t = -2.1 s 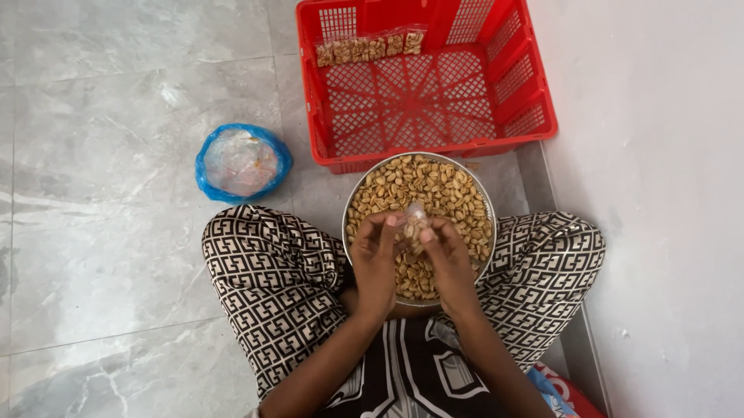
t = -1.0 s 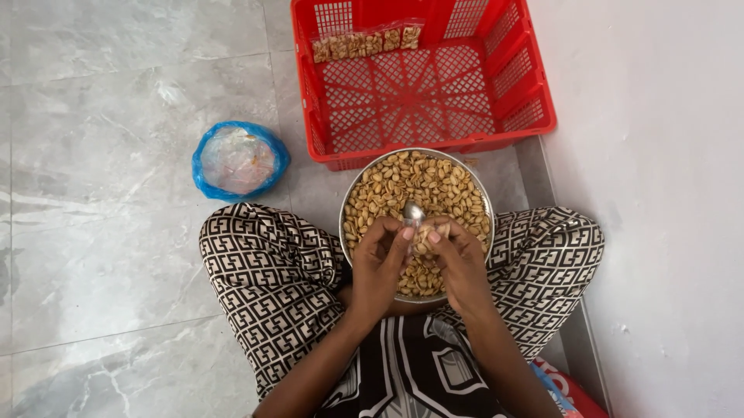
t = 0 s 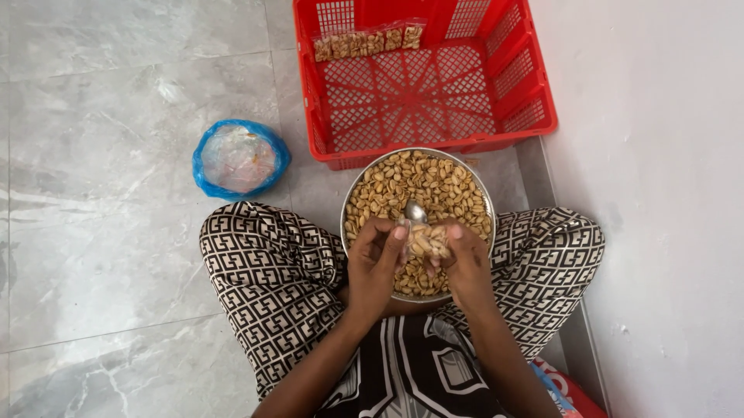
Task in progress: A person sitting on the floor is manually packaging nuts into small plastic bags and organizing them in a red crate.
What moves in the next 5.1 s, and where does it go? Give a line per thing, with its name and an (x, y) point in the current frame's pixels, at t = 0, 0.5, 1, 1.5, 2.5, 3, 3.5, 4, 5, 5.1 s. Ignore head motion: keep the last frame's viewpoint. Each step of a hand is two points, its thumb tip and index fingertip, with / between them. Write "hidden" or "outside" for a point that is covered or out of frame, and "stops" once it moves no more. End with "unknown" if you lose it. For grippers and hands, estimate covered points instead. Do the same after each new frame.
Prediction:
small clear plastic bag of nuts: (427, 240) (427, 248) (435, 249) (419, 242) (401, 237) (410, 246) (415, 243) (412, 243) (418, 231) (413, 227)
left hand: (400, 229)/(403, 240) (408, 232)/(410, 245) (411, 235)/(412, 248) (397, 231)/(397, 243) (405, 227)/(394, 210) (407, 225)/(408, 229) (412, 229)/(413, 236) (406, 226)/(404, 228) stops
right hand: (452, 222)/(432, 245) (438, 237)/(428, 264) (426, 253)/(411, 266) (441, 237)/(429, 272) (398, 260)/(392, 223) (405, 243)/(386, 243) (399, 253)/(384, 263) (393, 257)/(387, 277) (410, 244)/(396, 244) (409, 250)/(398, 253)

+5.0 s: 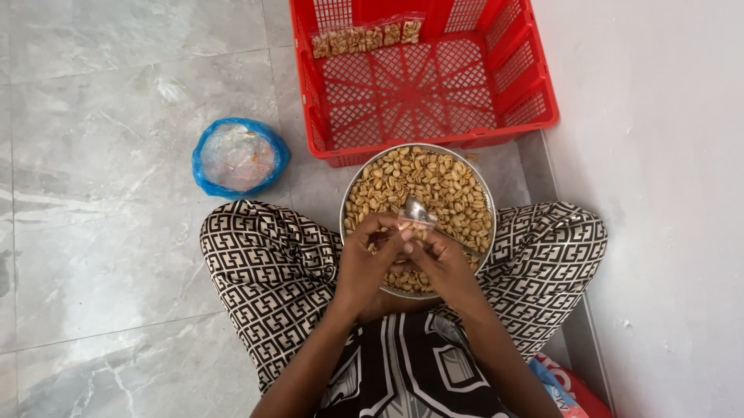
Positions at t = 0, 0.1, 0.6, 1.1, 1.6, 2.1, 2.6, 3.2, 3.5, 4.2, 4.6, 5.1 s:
small clear plastic bag of nuts: (415, 229) (411, 224) (411, 224) (403, 207) (410, 226) (407, 228) (409, 235) (399, 222) (415, 214) (411, 229) (413, 216) (411, 171)
left hand: (407, 227)/(404, 221) (405, 229)/(403, 224) (402, 234)/(401, 218) (397, 222)/(401, 213) (411, 230)/(406, 216) (402, 233)/(401, 219) (405, 233)/(407, 225) (392, 225)/(389, 220) (418, 231)/(414, 221) (400, 230)/(400, 223) (403, 215)/(404, 208) (388, 164)/(397, 165)
right hand: (407, 242)/(393, 242) (407, 247)/(396, 250) (411, 242)/(398, 250) (396, 238)/(405, 212) (414, 236)/(412, 240) (407, 242)/(410, 232) (419, 233)/(415, 230) (407, 232)/(409, 214) (409, 233)/(407, 210) (409, 237)/(416, 233) (435, 203)/(429, 207) (433, 151)/(427, 156)

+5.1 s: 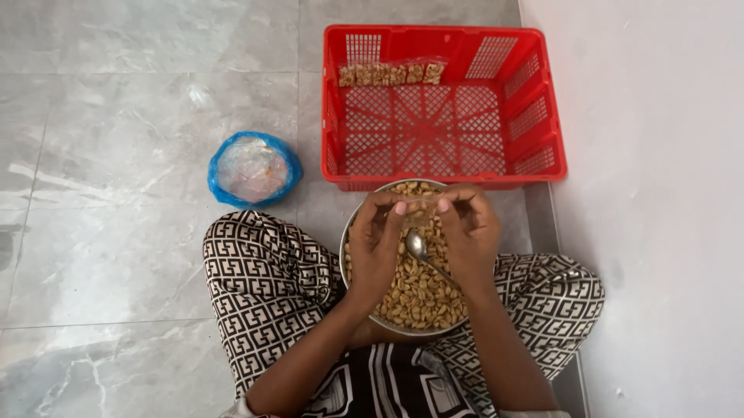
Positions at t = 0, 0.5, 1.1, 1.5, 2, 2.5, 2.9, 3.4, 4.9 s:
small clear plastic bag of nuts: (421, 214) (423, 220) (424, 224) (422, 227) (423, 230) (425, 229) (421, 229) (408, 217) (421, 226)
left hand: (400, 205)/(408, 207) (426, 208)/(422, 208) (413, 206)/(426, 213) (405, 210)/(423, 217) (416, 214)/(426, 218) (406, 216)/(423, 221) (412, 214)/(423, 216) (391, 208)/(403, 202) (410, 211)/(420, 215)
right hand: (443, 198)/(437, 201) (433, 203)/(427, 215) (432, 206)/(433, 215) (435, 208)/(429, 221) (430, 213)/(427, 226) (448, 211)/(433, 229) (444, 210)/(428, 224) (426, 210)/(424, 198) (423, 208)/(420, 221)

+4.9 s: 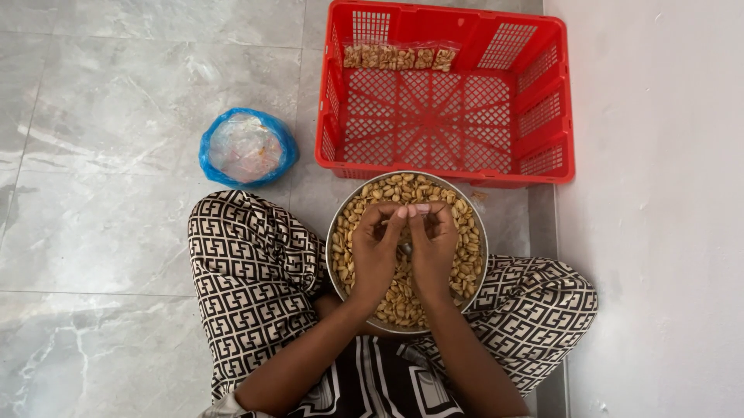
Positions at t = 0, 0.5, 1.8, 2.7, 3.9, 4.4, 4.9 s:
small clear plastic bag of nuts: (410, 223) (409, 217) (410, 220) (394, 214) (390, 220) (383, 217) (375, 202)
left hand: (400, 207)/(410, 212) (386, 201)/(397, 206) (390, 205)/(391, 231) (374, 199)/(378, 227) (382, 201)/(384, 203) (374, 196)/(376, 201) (364, 186)/(362, 191)
right hand: (414, 204)/(410, 218) (436, 195)/(407, 201) (406, 219)/(400, 239) (412, 214)/(411, 246) (378, 231)/(385, 251) (382, 230)/(371, 251) (380, 228)/(387, 186)

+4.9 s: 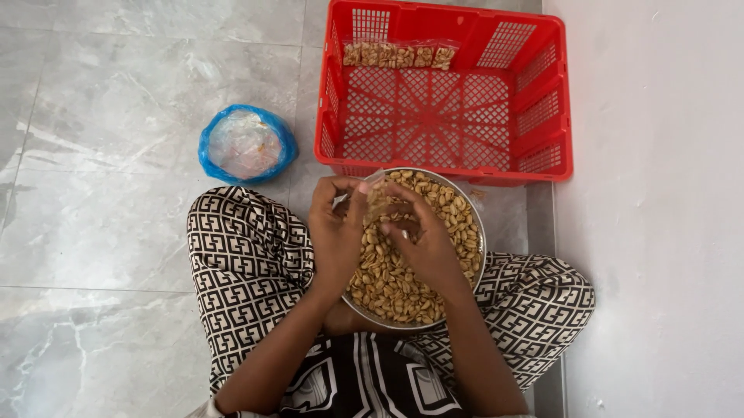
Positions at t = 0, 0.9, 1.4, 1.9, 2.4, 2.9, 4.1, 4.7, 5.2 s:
small clear plastic bag of nuts: (375, 199) (393, 215) (390, 224) (388, 219) (382, 235) (371, 235) (378, 233) (382, 241) (385, 237)
left hand: (365, 182)/(362, 187) (386, 199)/(387, 201) (387, 205)/(387, 207) (378, 207)/(381, 215) (385, 255)/(390, 245) (386, 245)/(390, 240) (367, 236)/(362, 206) (380, 245)/(380, 230) (366, 231)/(376, 225)
right hand: (380, 224)/(388, 182) (383, 230)/(379, 240) (376, 228)/(374, 254) (400, 219)/(401, 203) (393, 223)/(395, 228) (387, 219)/(387, 235) (405, 234)/(402, 234) (402, 237)/(400, 239) (409, 236)/(405, 233)

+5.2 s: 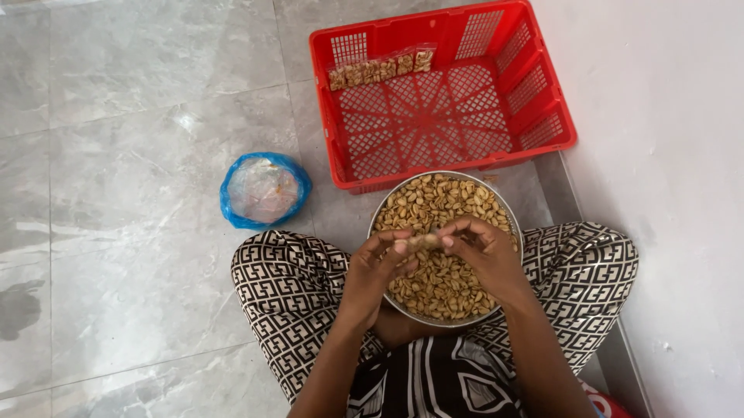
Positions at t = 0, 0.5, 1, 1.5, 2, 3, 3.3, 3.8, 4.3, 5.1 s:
small clear plastic bag of nuts: (422, 243) (417, 240) (423, 252) (425, 253) (425, 247) (418, 224) (451, 149) (443, 86) (435, 71) (428, 67)
left hand: (404, 243)/(410, 234) (397, 240)/(389, 218) (419, 252)/(415, 237) (411, 247)/(415, 236) (412, 247)/(401, 220) (385, 236)/(388, 217) (278, 231)/(279, 216) (255, 234)/(246, 222) (255, 227)/(248, 216) (259, 224)/(250, 216)
right hand: (444, 236)/(439, 235) (446, 235)/(439, 226) (439, 240)/(434, 241) (445, 240)/(439, 241) (455, 236)/(450, 218) (444, 219)/(439, 217) (469, 136)/(463, 132) (450, 79)/(450, 82) (453, 53)/(448, 57) (437, 67)/(429, 58)

